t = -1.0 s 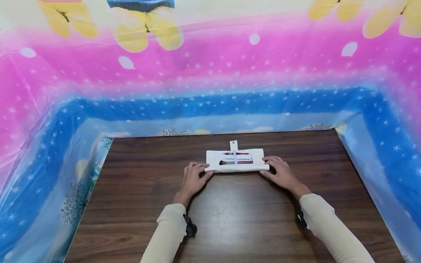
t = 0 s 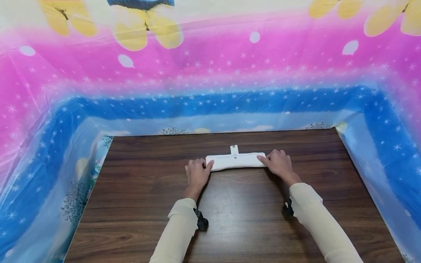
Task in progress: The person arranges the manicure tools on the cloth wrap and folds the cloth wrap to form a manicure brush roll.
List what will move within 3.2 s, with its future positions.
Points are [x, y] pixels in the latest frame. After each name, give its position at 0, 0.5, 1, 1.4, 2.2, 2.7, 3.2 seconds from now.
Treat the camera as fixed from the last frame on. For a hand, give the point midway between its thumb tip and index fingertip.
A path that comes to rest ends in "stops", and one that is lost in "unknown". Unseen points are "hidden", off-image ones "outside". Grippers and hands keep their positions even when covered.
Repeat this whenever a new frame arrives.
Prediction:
left hand: [206, 163] [224, 160] stops
right hand: [258, 160] [259, 161] [249, 148] [233, 144] [232, 148] [231, 156] [231, 159]

